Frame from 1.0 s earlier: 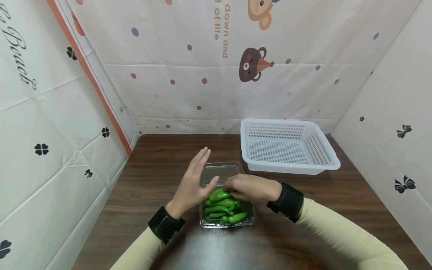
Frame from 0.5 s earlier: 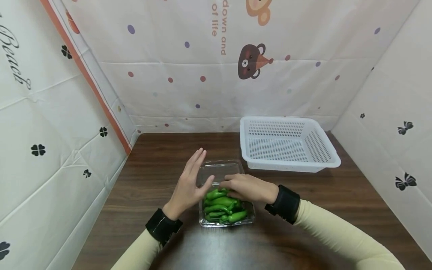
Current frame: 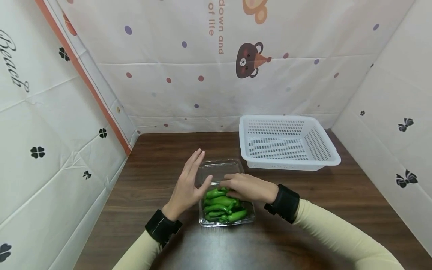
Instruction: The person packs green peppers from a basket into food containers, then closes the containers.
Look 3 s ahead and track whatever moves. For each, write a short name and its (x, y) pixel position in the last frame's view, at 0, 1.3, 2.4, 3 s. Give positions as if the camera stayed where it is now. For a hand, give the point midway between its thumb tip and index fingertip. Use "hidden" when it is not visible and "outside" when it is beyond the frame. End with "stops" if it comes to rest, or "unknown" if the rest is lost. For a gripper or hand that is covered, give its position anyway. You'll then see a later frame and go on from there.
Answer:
left hand: (207, 166) (196, 174) (197, 181) (197, 181)
right hand: (223, 195) (246, 174) (242, 176) (246, 177)

